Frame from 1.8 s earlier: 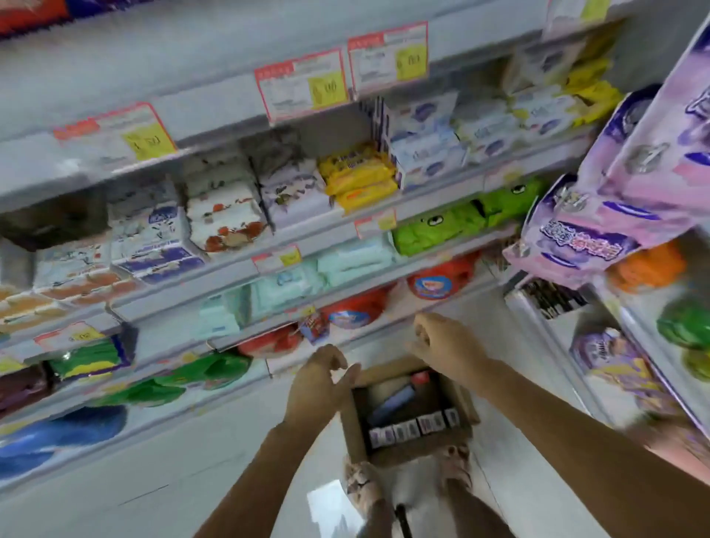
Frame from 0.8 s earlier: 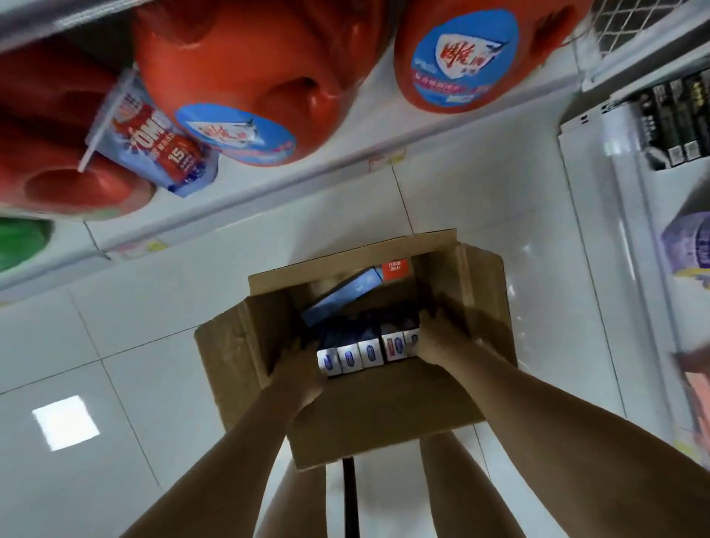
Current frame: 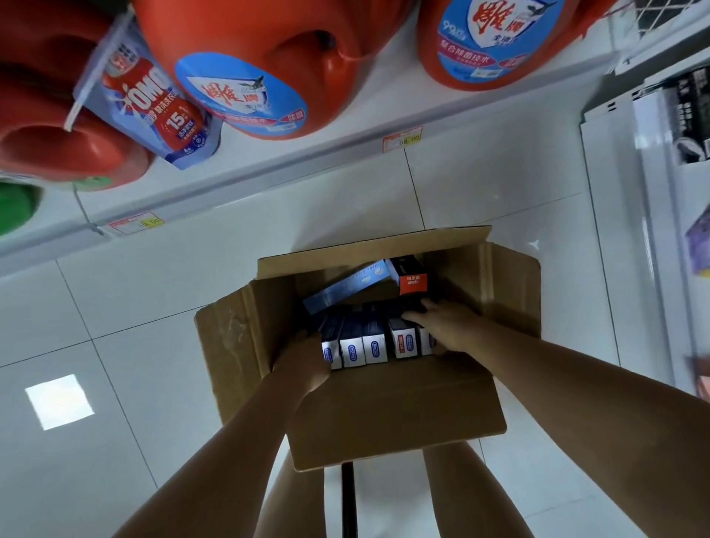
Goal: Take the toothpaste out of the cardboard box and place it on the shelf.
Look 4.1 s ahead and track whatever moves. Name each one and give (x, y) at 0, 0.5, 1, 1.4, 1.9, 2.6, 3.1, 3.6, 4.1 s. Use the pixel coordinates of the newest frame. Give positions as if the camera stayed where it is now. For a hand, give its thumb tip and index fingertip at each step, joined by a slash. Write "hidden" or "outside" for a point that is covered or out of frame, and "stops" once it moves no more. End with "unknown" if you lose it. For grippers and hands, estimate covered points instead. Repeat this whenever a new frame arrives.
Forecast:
white and blue toothpaste box: (428, 338) (428, 338) (425, 321) (411, 320) hidden hidden hidden hidden hidden
left hand: (324, 356)/(318, 329) (402, 344)/(404, 309) (423, 350)/(418, 305) (414, 345)/(408, 301) unknown
right hand: (438, 344)/(401, 308) (440, 345)/(420, 309) (442, 294)/(443, 290) (451, 320)/(451, 266) unknown

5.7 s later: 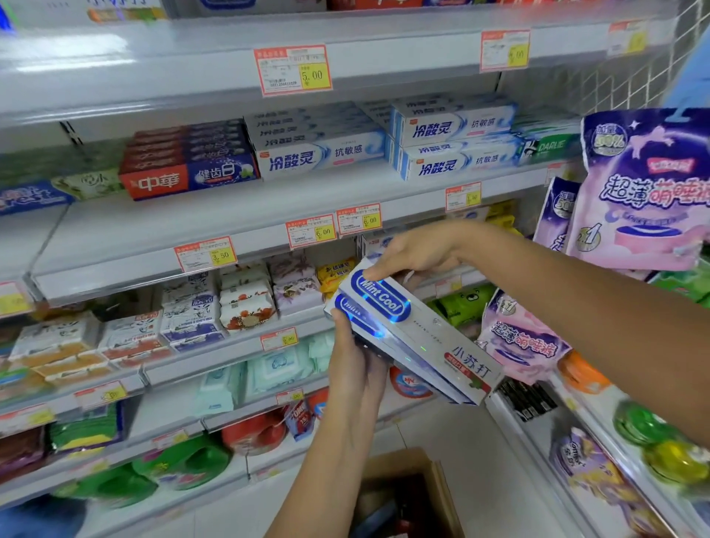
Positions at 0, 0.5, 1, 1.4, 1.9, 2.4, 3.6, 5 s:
white and blue toothpaste box: (383, 344) (369, 347) (325, 271) (338, 301) (375, 305) (391, 318) outside outside
white and blue toothpaste box: (422, 331) (368, 329) (375, 310) (372, 295) (426, 272) (425, 302) outside outside
left hand: (339, 306)/(370, 296) (325, 283)/(348, 288) (348, 293)/(377, 315) (369, 303)/(366, 297) (357, 298)/(373, 296) (363, 297)/(376, 311) (123, 167)/outside (150, 6)/outside
right hand: (362, 276)/(370, 294) (371, 287)/(339, 244) (380, 341)/(345, 279) (334, 271)/(336, 286) (393, 242)/(382, 258) (410, 276)/(379, 270) (226, 170)/outside (312, 11)/outside

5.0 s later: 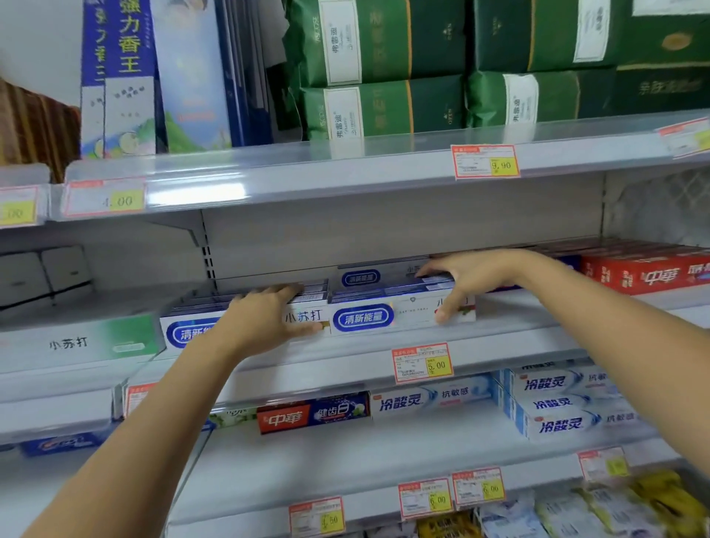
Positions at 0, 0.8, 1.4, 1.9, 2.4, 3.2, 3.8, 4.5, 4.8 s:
white and blue toothpaste box: (394, 291) (366, 268) (366, 267) (409, 263) (409, 263) (409, 263) hidden hidden hidden
white and blue toothpaste box: (399, 312) (374, 287) (377, 284) (406, 282) stops
left hand: (324, 324)/(301, 281) (321, 321)/(304, 277) (325, 319)/(304, 281) (294, 317)/(273, 286) (296, 317)/(272, 289) (294, 317)/(256, 296) outside outside outside
right hand: (434, 317)/(416, 275) (402, 289)/(388, 277) (396, 284)/(383, 269) (289, 272)/(295, 272) (302, 280)/(289, 286) (304, 278)/(292, 288) (375, 531)/(413, 537) outside outside

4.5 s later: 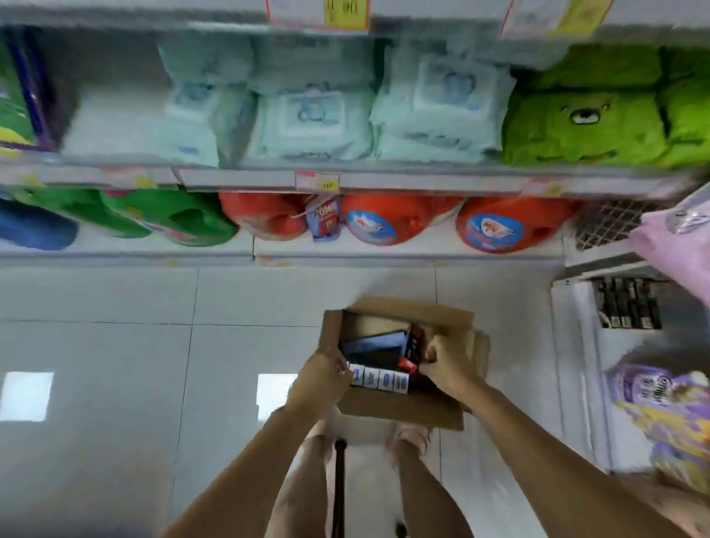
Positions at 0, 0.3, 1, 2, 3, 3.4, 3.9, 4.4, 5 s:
white and blue toothpaste box: (385, 379) (385, 379) (385, 379) (424, 379) hidden hidden hidden hidden hidden
white and blue toothpaste box: (401, 383) (401, 383) hidden (425, 361) hidden hidden hidden hidden hidden
left hand: (345, 363)/(346, 361) (335, 375)/(332, 341) (335, 356)/(344, 356) (395, 368)/(384, 383) unknown
right hand: (423, 364)/(429, 359) (389, 386)/(407, 373) (382, 379)/(410, 365) (436, 360)/(447, 361) unknown

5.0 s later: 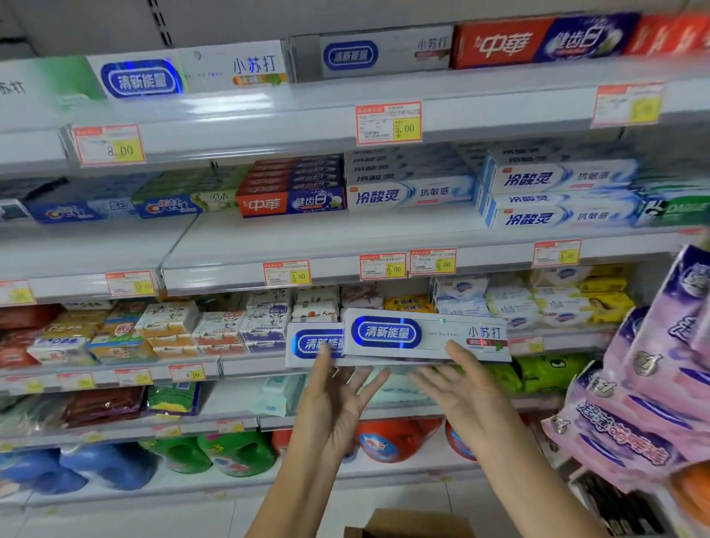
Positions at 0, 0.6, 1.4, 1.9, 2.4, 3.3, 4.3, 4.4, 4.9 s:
white and blue toothpaste box: (327, 345) (276, 249) (341, 89) outside (364, 27) outside hidden hidden hidden
white and blue toothpaste box: (426, 336) (369, 286) outside (391, 29) (380, 54) (393, 17) hidden hidden hidden
left hand: (339, 334)/(360, 335) (335, 275)/(328, 254) outside/(410, 7) (333, 36)/(324, 21) (296, 59)/(288, 30) (332, 143)/(340, 157) outside outside outside
right hand: (448, 355)/(432, 338) (448, 311)/(477, 209) (409, 32)/outside (425, 54)/(417, 7) (414, 62)/(393, 23) (387, 79)/(399, 90) outside outside outside

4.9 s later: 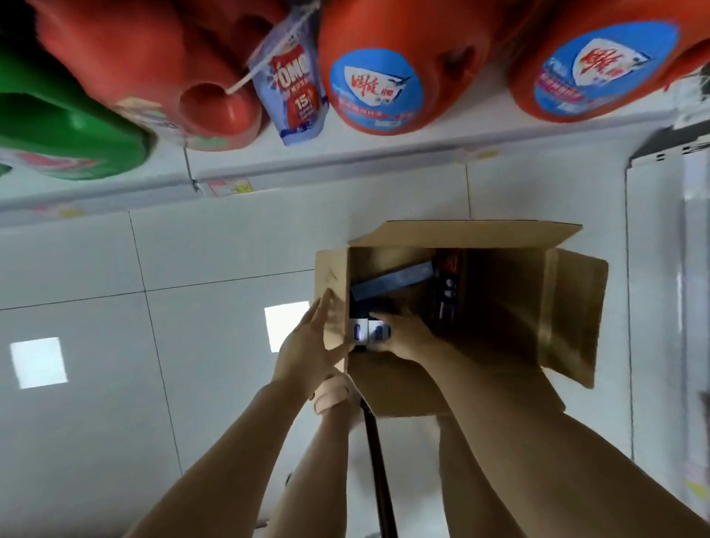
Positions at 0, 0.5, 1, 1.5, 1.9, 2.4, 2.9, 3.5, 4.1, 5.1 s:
white and blue toothpaste box: (377, 331) (386, 328) (407, 326) (575, 394) hidden hidden hidden hidden hidden hidden
white and blue toothpaste box: (417, 337) (417, 327) (417, 320) (579, 352) hidden hidden hidden hidden hidden hidden
left hand: (355, 338)/(327, 283) (354, 332)/(338, 283) (345, 337)/(330, 312) (532, 335)/(464, 370) unknown
right hand: (365, 345)/(372, 308) (366, 338)/(394, 303) (412, 333)/(441, 307) (654, 397)/(619, 352) unknown

